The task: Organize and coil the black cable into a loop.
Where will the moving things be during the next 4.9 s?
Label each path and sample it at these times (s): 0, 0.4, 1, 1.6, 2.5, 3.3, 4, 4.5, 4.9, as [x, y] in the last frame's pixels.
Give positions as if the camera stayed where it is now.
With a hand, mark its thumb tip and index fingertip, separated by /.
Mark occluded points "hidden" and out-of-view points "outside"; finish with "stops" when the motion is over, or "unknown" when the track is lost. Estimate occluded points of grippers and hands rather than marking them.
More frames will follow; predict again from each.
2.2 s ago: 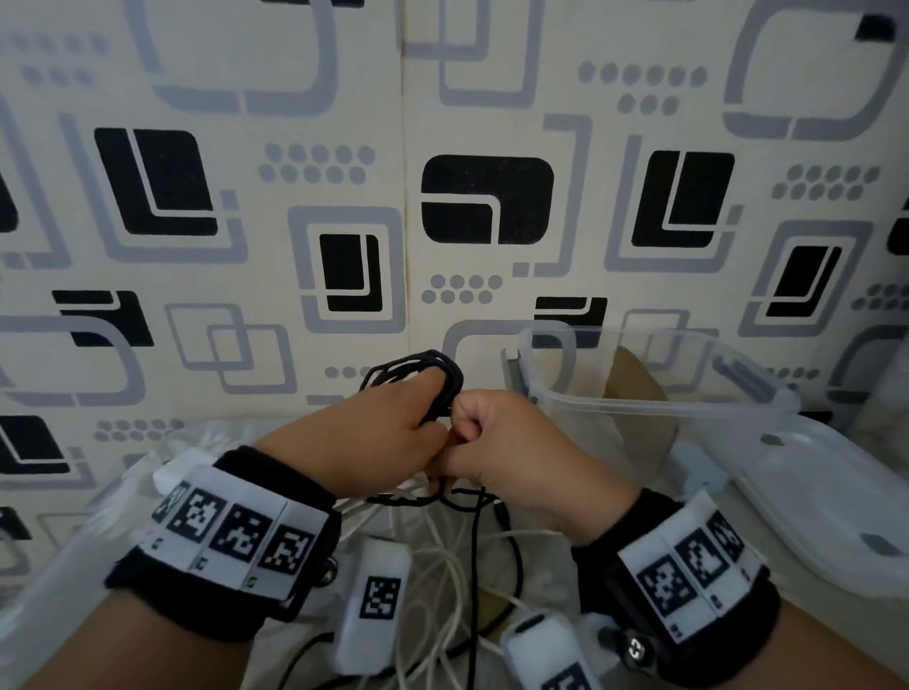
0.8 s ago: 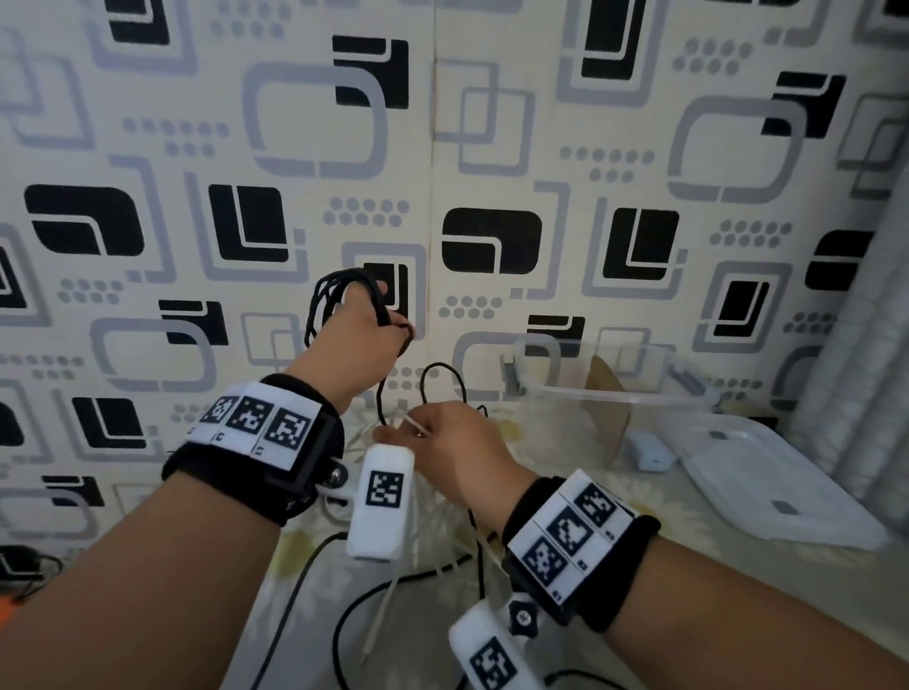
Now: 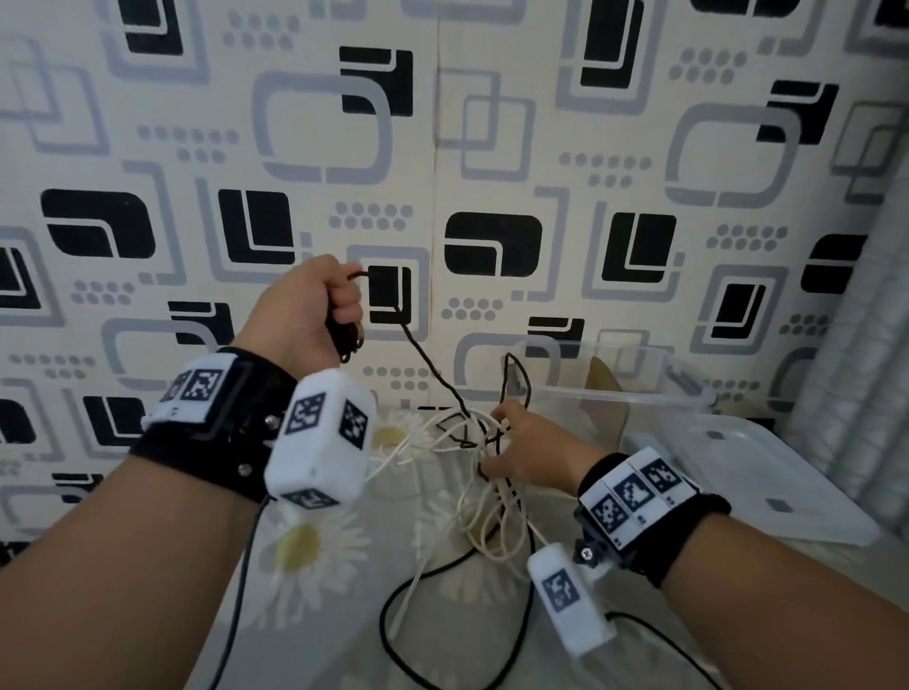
black cable: [345, 330] [337, 305] [377, 302] [429, 378] [381, 337] [403, 358] [409, 389] [329, 335] [243, 294]
white cable: [476, 477] [479, 478] [480, 495] [513, 451] [506, 546] [494, 555] [517, 533] [525, 495] [565, 492]
left hand: [345, 286]/[359, 272] [326, 254]/[311, 258] [390, 257]/[391, 253] [450, 388]/[440, 416] [352, 283]/[354, 301] [444, 392]/[430, 382] [434, 448]/[428, 435] [379, 376]/[357, 384] [295, 315]/[273, 336]
right hand: [481, 465]/[488, 412] [481, 470]/[493, 430] [460, 356]/[453, 371] [556, 298]/[536, 306] [438, 445]/[434, 420] [457, 450]/[446, 415] [461, 458]/[467, 438] [494, 413]/[513, 414] [574, 474]/[593, 476]

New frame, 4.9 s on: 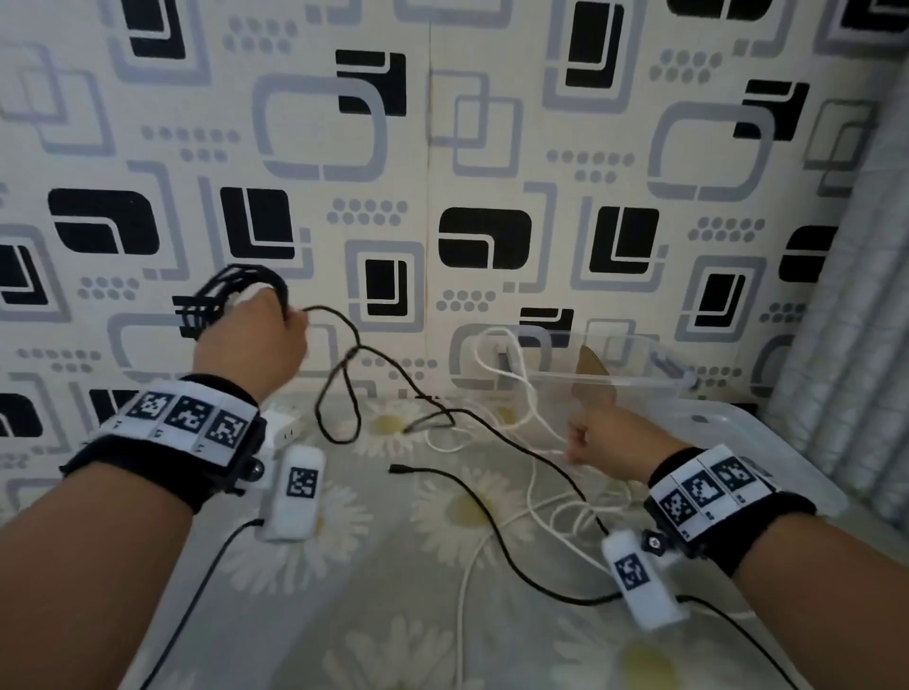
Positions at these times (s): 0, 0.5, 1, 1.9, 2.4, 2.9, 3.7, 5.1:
black cable: [249, 285] [313, 265] [325, 275] [295, 311] [356, 299] [388, 297] [470, 380] [378, 328]
left hand: [298, 304]/[278, 323] [356, 277]/[342, 310] [367, 291]/[352, 320] [333, 312]/[328, 340] [397, 314]/[384, 338] [436, 334]/[420, 344] [472, 328]/[442, 379] [353, 272]/[373, 307]
right hand: [563, 453]/[580, 453] [474, 393]/[470, 362] [492, 317]/[477, 341] [608, 405]/[607, 413] [577, 244]/[561, 258] [465, 324]/[459, 337] [504, 327]/[513, 341] [453, 435]/[440, 441]

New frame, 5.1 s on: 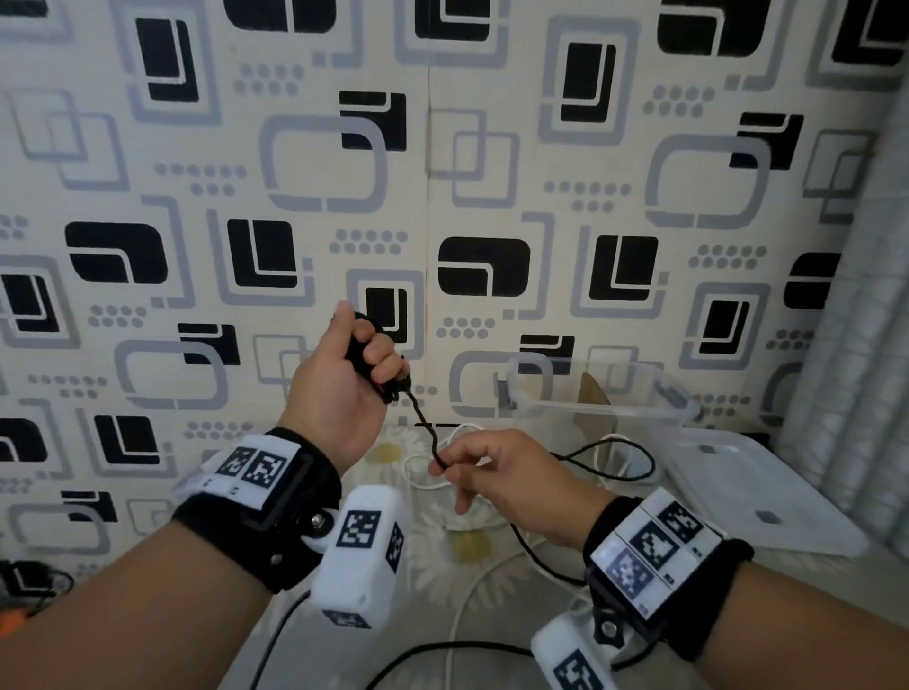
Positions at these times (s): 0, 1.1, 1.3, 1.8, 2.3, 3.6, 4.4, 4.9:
black cable: [369, 359] [447, 454] [446, 439] [417, 395] [375, 358] [384, 405] [410, 378] [345, 357]
left hand: [346, 303]/[364, 338] [491, 486]/[454, 486] [477, 451]/[437, 476] [445, 386]/[407, 429] [387, 342]/[371, 392] [385, 337]/[379, 392] [356, 306]/[368, 360] [322, 305]/[324, 330]
right hand: [446, 467]/[431, 473] [450, 459]/[490, 431] [490, 386]/[493, 402] [519, 399]/[515, 433] [650, 307]/[621, 334] [535, 354]/[530, 354] [471, 441]/[477, 448] [469, 473]/[462, 480]

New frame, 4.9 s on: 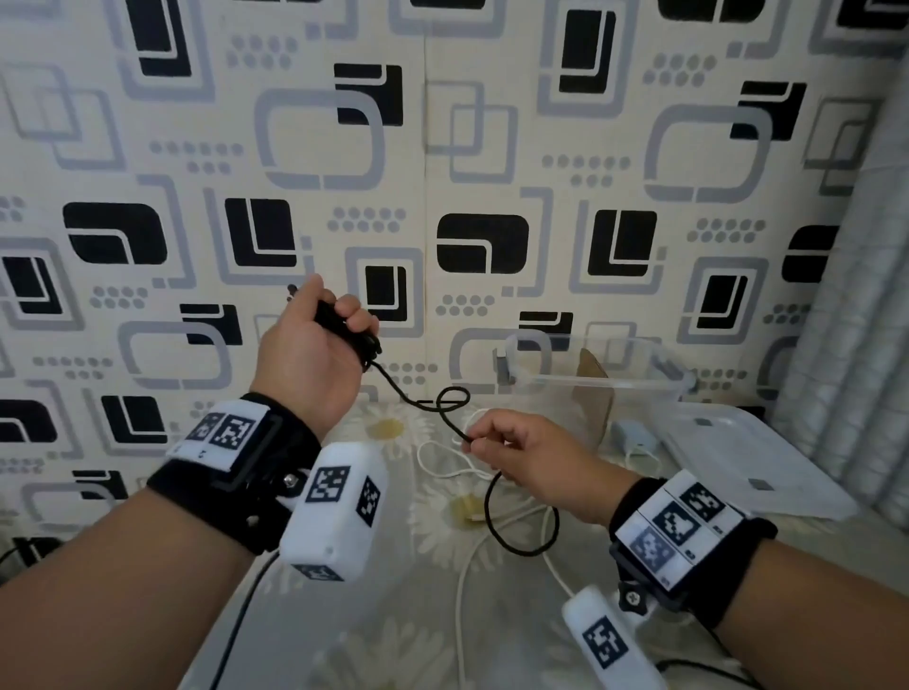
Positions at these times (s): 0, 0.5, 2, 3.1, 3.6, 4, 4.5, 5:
black cable: [347, 330] [377, 348] [416, 403] [414, 348] [356, 341] [317, 329] [365, 361] [435, 423]
left hand: [322, 279]/[326, 303] [428, 360]/[414, 377] [437, 408]/[402, 433] [372, 287]/[379, 328] [327, 287]/[337, 316] [330, 298]/[345, 326] [415, 354]/[397, 408] [485, 477]/[434, 456]
right hand: [469, 443]/[462, 449] [467, 405]/[466, 425] [489, 406]/[484, 374] [452, 464]/[448, 455] [467, 422]/[469, 437] [461, 416]/[459, 446] [451, 423]/[458, 424] [463, 402]/[465, 404]

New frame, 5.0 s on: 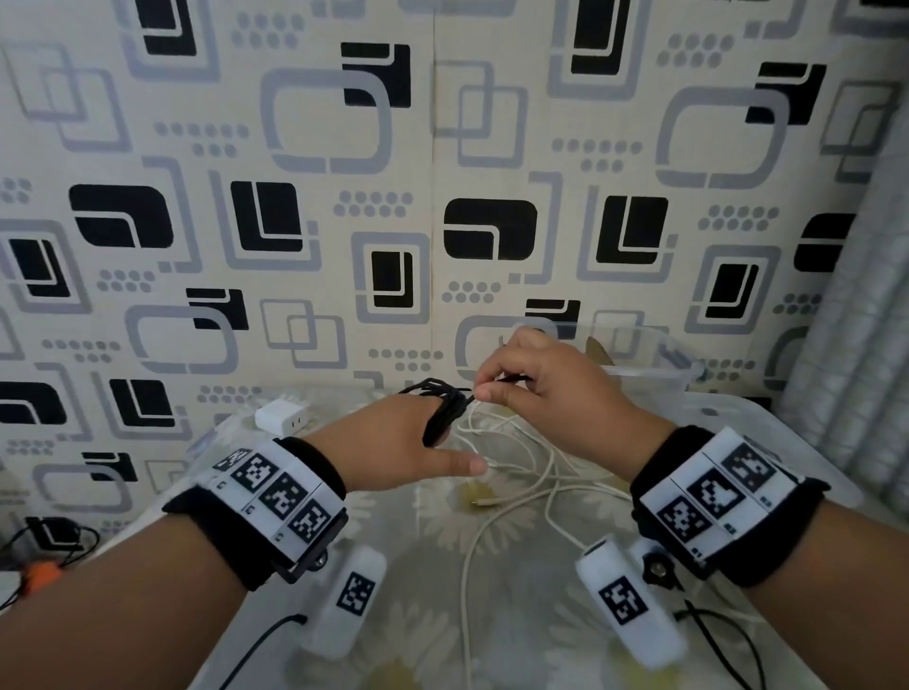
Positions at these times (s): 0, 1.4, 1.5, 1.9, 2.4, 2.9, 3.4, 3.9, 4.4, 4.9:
black cable: [442, 407] [472, 379] [476, 382] [476, 386] [477, 401] [465, 383] [473, 384] [471, 407] [456, 381] [425, 344]
left hand: [492, 461]/[441, 440] [425, 300]/[442, 374] [429, 302]/[446, 379] [445, 311]/[472, 376] [489, 325]/[464, 373] [447, 302]/[437, 360] [467, 307]/[485, 332] [495, 345]/[486, 369] [445, 320]/[446, 350] [378, 296]/[392, 319]
right hand: [470, 386]/[472, 388] [518, 287]/[491, 366] [523, 289]/[504, 368] [526, 295]/[514, 369] [513, 299]/[497, 376] [467, 317]/[461, 348] [469, 316]/[474, 348] [458, 345]/[477, 325] [513, 314]/[473, 343] [483, 425]/[475, 443]

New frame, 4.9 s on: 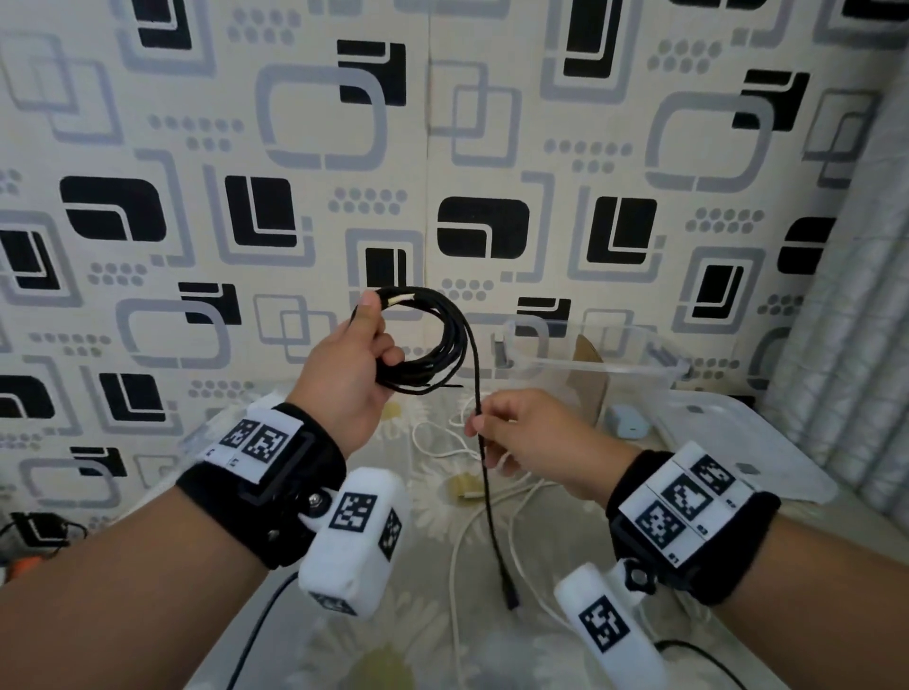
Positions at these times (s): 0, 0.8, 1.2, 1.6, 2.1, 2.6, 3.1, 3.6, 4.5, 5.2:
black cable: [418, 339] [422, 344] [423, 358] [425, 361] [430, 348] [431, 355] [449, 385] [444, 397] [448, 402] [448, 410]
left hand: [372, 291]/[385, 313] [371, 306]/[388, 341] [367, 312]/[393, 342] [379, 324]/[403, 352] [377, 313]/[400, 337] [391, 327]/[406, 357] [417, 353]/[427, 378] [418, 362]/[435, 372] [418, 372]/[431, 399] [419, 367]/[433, 397]
right hand: [474, 418]/[466, 436] [478, 391]/[471, 395] [528, 361]/[523, 358] [530, 365]/[528, 356] [477, 392]/[476, 384] [451, 401]/[442, 397] [462, 373]/[487, 352] [465, 390]/[458, 373] [476, 388]/[472, 370] [464, 396]/[473, 386]

